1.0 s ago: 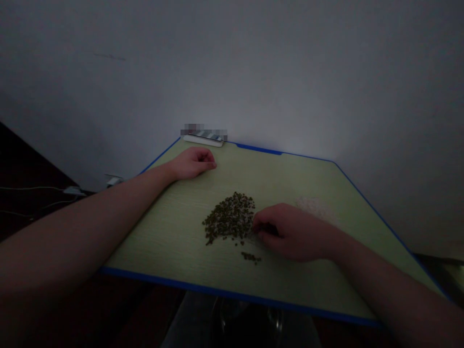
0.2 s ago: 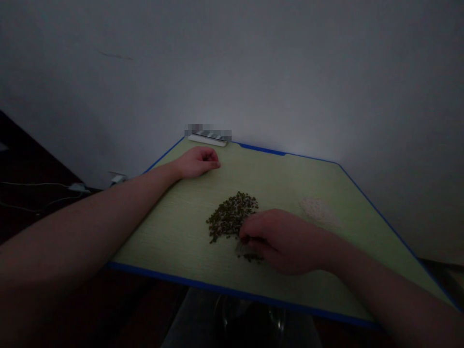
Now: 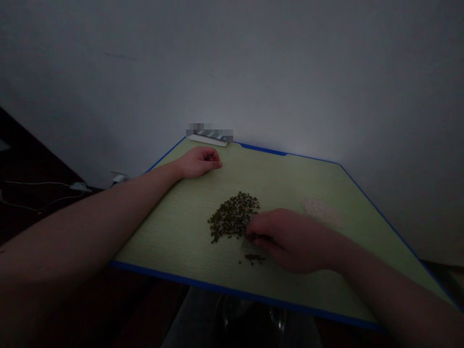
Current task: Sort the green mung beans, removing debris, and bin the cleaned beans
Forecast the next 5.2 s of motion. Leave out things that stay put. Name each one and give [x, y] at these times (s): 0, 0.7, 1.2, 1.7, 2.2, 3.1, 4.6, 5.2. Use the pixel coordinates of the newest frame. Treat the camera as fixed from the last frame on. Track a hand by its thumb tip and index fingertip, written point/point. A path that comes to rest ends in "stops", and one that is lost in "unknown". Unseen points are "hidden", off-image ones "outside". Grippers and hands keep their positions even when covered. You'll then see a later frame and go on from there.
clear plastic scraper: [250, 246] [252, 249] [262, 238] [253, 243] [255, 254] [250, 217] [261, 244] [264, 246]
right hand: [260, 243]/[257, 251] [264, 248]/[265, 256] [272, 238]/[267, 245] [264, 241]/[266, 249] [267, 251]/[266, 259] [242, 205]/[229, 209] [279, 268]/[257, 254] [284, 274]/[261, 256]

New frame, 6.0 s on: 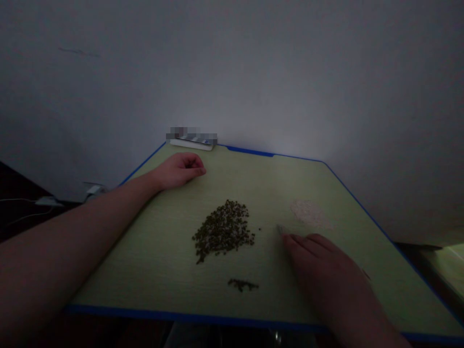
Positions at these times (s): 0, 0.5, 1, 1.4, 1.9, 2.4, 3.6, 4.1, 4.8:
clear plastic scraper: [283, 232] [277, 242] [259, 237] [290, 211] [272, 206] [269, 248] [267, 248] [270, 255] [271, 258]
right hand: [310, 259]/[280, 242] [311, 262]/[278, 247] [286, 254]/[260, 241] [305, 221]/[290, 217] [287, 213]/[276, 214] [298, 254]/[272, 256] [296, 252]/[270, 251] [301, 263]/[272, 260] [299, 260]/[272, 261]

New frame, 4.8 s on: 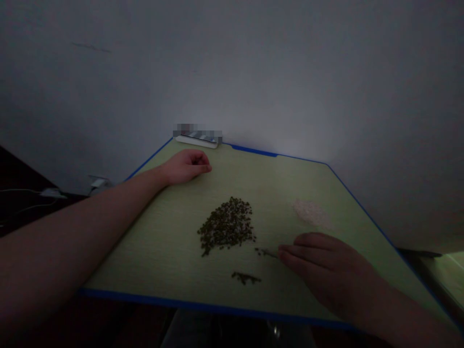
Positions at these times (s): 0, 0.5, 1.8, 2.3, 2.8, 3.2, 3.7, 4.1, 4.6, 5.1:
clear plastic scraper: [273, 253] [265, 249] [263, 244] [266, 241] [265, 259] [256, 247] [269, 241] [264, 242] [265, 252] [258, 243]
right hand: [300, 257]/[274, 256] [294, 261]/[270, 257] [296, 252]/[269, 249] [297, 253]/[269, 249] [295, 274]/[268, 267] [283, 271]/[258, 259] [301, 260]/[273, 248] [297, 263]/[268, 250] [295, 274]/[266, 261] [286, 268]/[260, 252]

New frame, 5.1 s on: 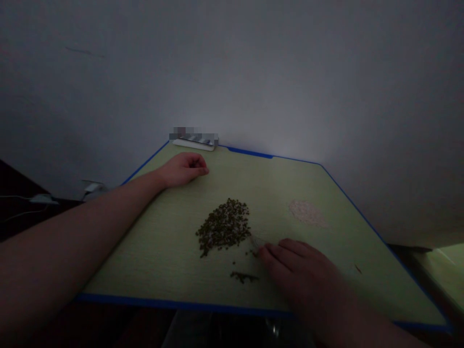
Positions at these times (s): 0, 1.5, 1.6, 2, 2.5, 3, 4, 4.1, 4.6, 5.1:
clear plastic scraper: [256, 243] [261, 238] [261, 238] [256, 234] [255, 236] [267, 224] [271, 192] [274, 198] [270, 214] [258, 218]
right hand: [283, 266]/[257, 252] [288, 260]/[262, 248] [290, 257]/[263, 246] [279, 252]/[256, 243] [274, 254]/[253, 243] [286, 239]/[265, 230] [279, 188]/[273, 192] [283, 197]/[278, 205] [281, 221]/[276, 227] [270, 225]/[265, 232]

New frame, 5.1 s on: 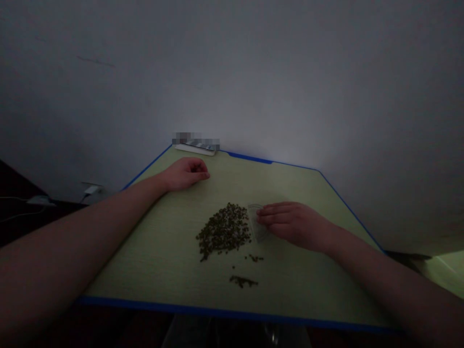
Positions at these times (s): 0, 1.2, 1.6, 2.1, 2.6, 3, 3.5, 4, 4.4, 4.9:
clear plastic scraper: [257, 222] [264, 229] [294, 219] [255, 247] [235, 272] [247, 272] [257, 297] [220, 284] [245, 303] [277, 238]
small cluster of green mung beans: [244, 281] [244, 281] [244, 281] [244, 281] [243, 280] [247, 289] [251, 312] hidden hidden hidden
right hand: [269, 230]/[264, 236] [275, 238]/[270, 244] [308, 223]/[294, 227] [280, 254]/[257, 249] [255, 273]/[236, 274] [254, 261]/[236, 266] [267, 288]/[252, 295] [236, 272]/[214, 278] [257, 297]/[232, 306] [280, 228]/[268, 224]

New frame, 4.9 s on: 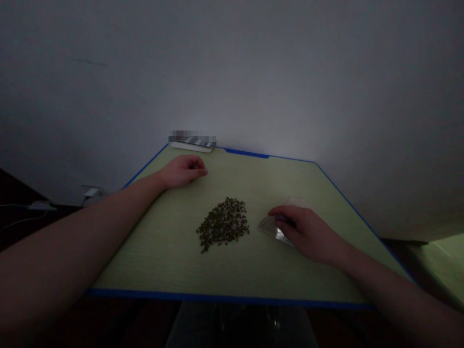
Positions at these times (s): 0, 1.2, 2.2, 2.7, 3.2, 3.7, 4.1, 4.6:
clear plastic scraper: [275, 229] [258, 220] [258, 218] [260, 217] [255, 219] [257, 223] [254, 223] [254, 228]
right hand: [278, 220]/[266, 216] [266, 215]/[252, 213] [267, 213]/[254, 209] [271, 214]/[258, 211] [266, 216]/[252, 213] [266, 220]/[253, 217] [265, 220]/[250, 217] [265, 224]/[251, 221]

